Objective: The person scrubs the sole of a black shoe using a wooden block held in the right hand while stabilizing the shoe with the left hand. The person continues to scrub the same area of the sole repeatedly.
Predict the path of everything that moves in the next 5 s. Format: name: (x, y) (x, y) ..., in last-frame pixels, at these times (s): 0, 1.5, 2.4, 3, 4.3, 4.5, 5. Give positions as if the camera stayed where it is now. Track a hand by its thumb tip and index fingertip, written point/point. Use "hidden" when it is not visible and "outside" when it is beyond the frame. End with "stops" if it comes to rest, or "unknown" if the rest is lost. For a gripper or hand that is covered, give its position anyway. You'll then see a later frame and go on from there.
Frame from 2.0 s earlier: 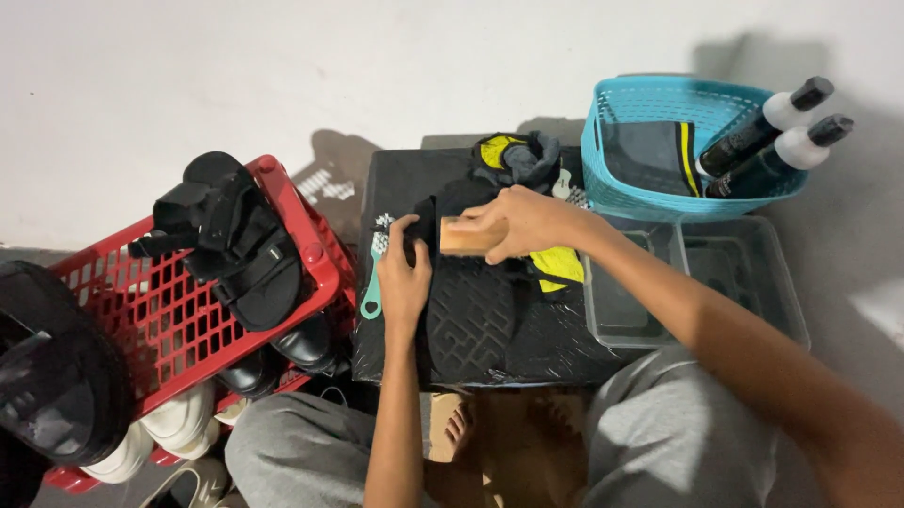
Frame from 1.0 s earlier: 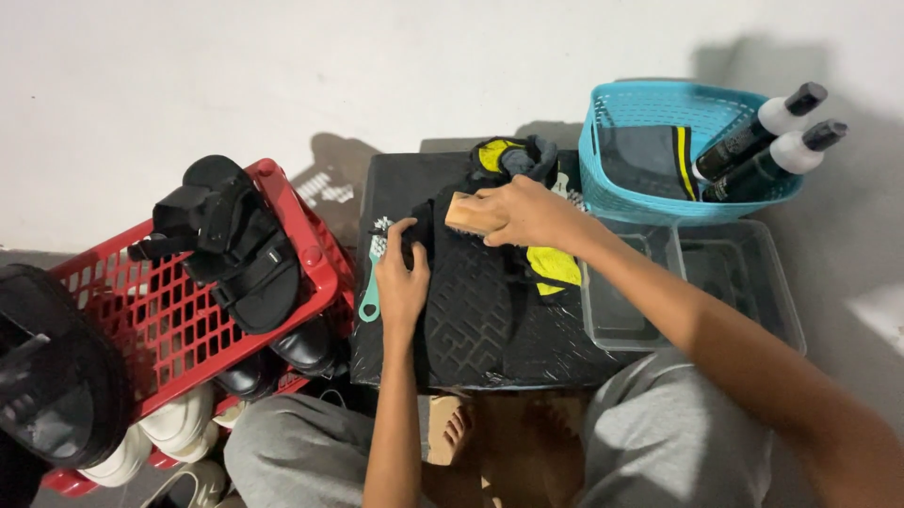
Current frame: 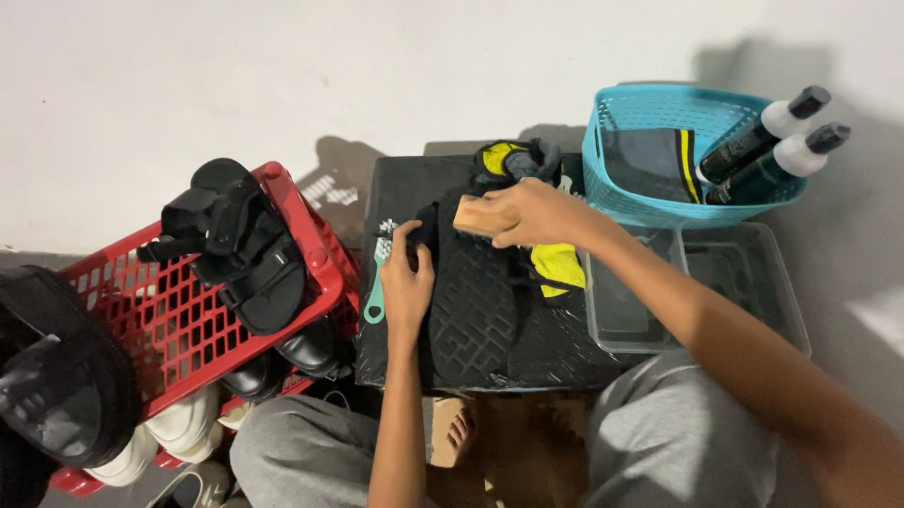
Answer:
right hand: (485, 241)/(479, 221) (483, 246)/(514, 222) (493, 247)/(491, 218) (495, 242)/(483, 205) (513, 242)/(476, 214) (503, 227)/(467, 193) (521, 234)/(481, 208)

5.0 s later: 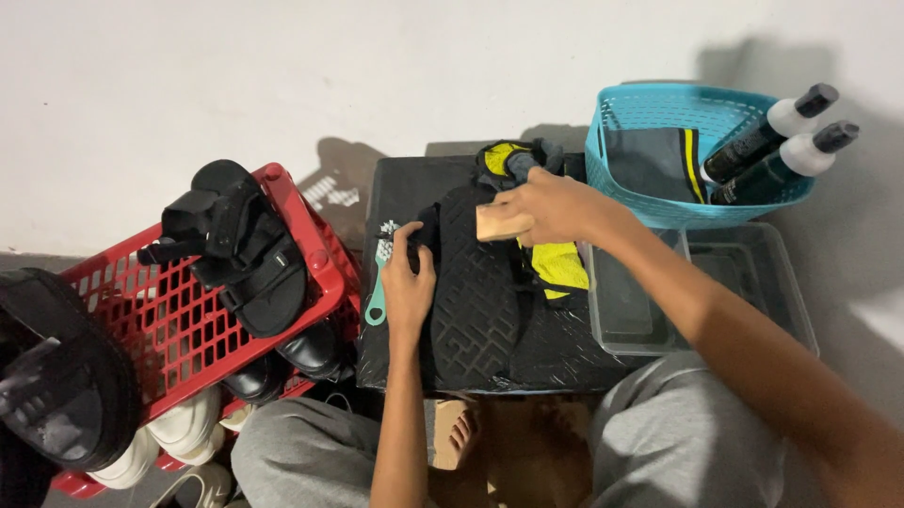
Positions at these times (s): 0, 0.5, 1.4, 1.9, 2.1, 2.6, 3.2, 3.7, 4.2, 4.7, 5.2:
wooden scrub brush: (503, 222) (505, 222) (495, 226) (488, 233) (486, 235) (471, 243) (473, 231) (471, 228) (469, 239) (471, 221) (473, 246)
right hand: (523, 234)/(483, 207) (497, 234)/(494, 217) (508, 254)/(475, 220) (494, 262)/(468, 224) (498, 259)/(465, 224) (476, 268)/(456, 237) (475, 262)/(458, 223) (472, 253)/(468, 223) (470, 251)/(483, 242) (469, 270)/(469, 241) (478, 270)/(465, 244)

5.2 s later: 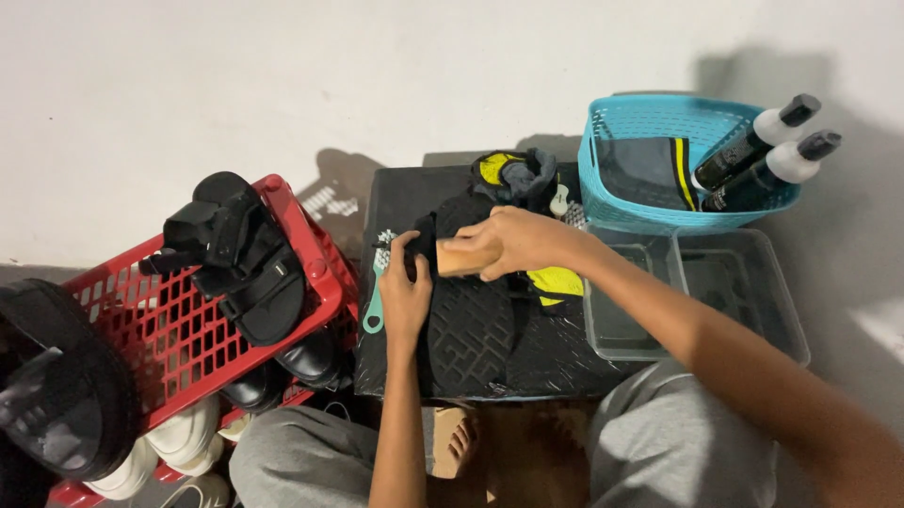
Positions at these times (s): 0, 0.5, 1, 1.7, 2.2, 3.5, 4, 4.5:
wooden scrub brush: (468, 255) (483, 226) (477, 249) (474, 240) (472, 252) (466, 257) (468, 240) (464, 245)
right hand: (473, 279)/(460, 253) (495, 264)/(467, 237) (478, 271)/(460, 239) (482, 267)/(470, 232) (482, 284)/(451, 250) (483, 281)/(449, 252) (493, 269)/(465, 244) (480, 270)/(456, 246)

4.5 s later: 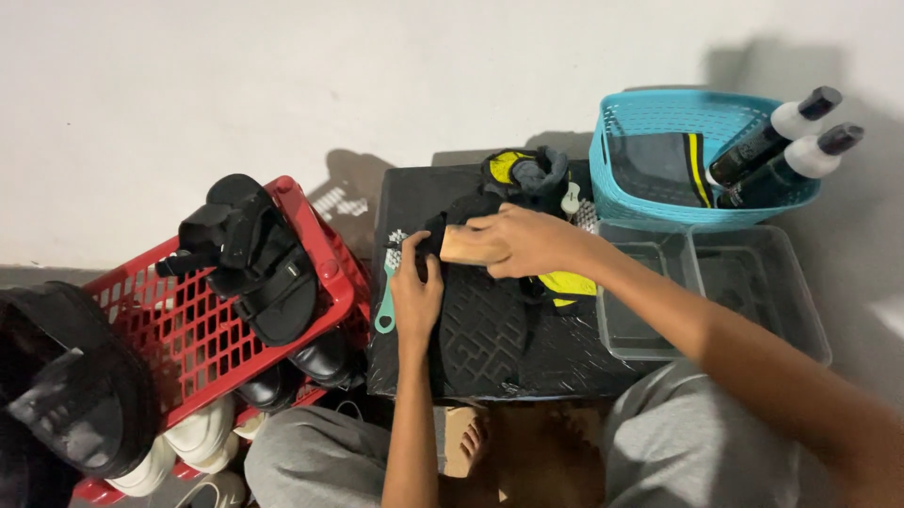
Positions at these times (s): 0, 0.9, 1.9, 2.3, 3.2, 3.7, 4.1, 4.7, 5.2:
wooden scrub brush: (472, 246) (476, 234) (491, 226) (490, 238) (492, 233) (499, 242) (501, 233) (508, 234) (514, 249)
right hand: (487, 270)/(463, 247) (488, 247)/(488, 234) (504, 257)/(484, 225) (485, 251)/(482, 213) (501, 262)/(499, 241) (495, 261)/(490, 217) (512, 271)/(530, 256) (528, 281)/(537, 260) (521, 286)/(555, 264)

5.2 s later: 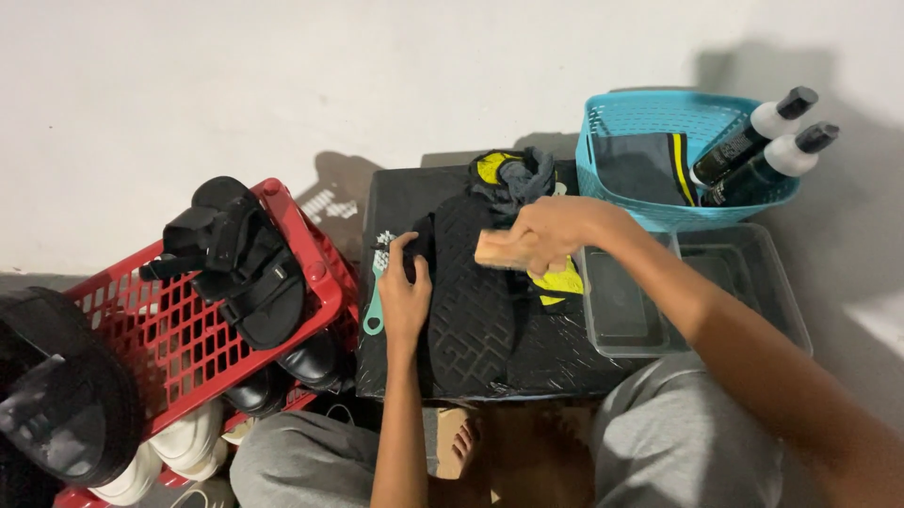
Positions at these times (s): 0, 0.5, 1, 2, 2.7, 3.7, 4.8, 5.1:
wooden scrub brush: (506, 251) (501, 239) (503, 235) (507, 253) (505, 244) (489, 240) (477, 246) (478, 231)
right hand: (513, 288)/(546, 265) (498, 268)/(517, 255) (510, 263)/(544, 244) (524, 296)/(487, 227) (520, 298)/(500, 242) (497, 278)/(489, 227) (492, 278)/(489, 247) (484, 263)/(504, 244)

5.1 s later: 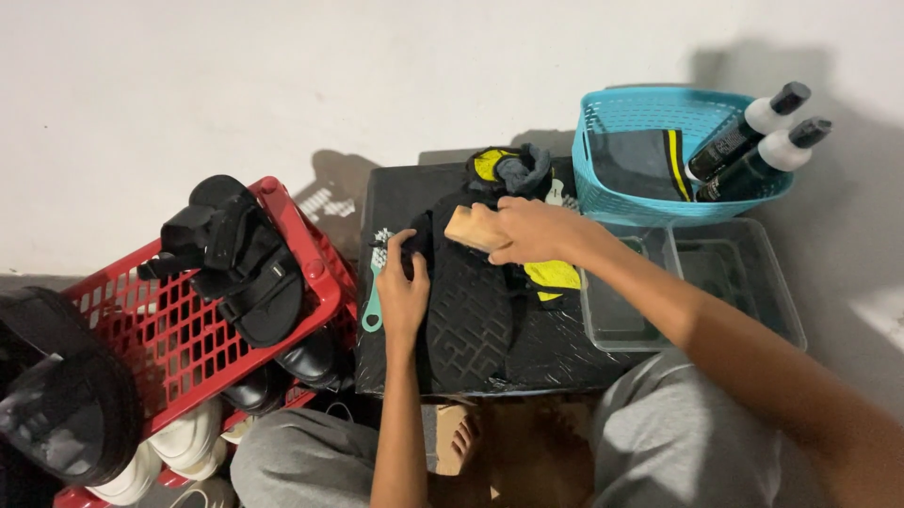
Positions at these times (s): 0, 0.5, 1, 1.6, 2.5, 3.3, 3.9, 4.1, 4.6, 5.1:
wooden scrub brush: (476, 230) (469, 241) (464, 249) (461, 240) (466, 257) (461, 240) (464, 234) (463, 233) (467, 249) (469, 247)
right hand: (483, 262)/(502, 243) (480, 270)/(506, 252) (479, 285)/(479, 249) (474, 265)/(465, 227) (487, 283)/(461, 253) (478, 256)/(474, 216) (476, 259)/(470, 224) (468, 260)/(464, 218) (480, 247)/(480, 226) (484, 257)/(494, 241)

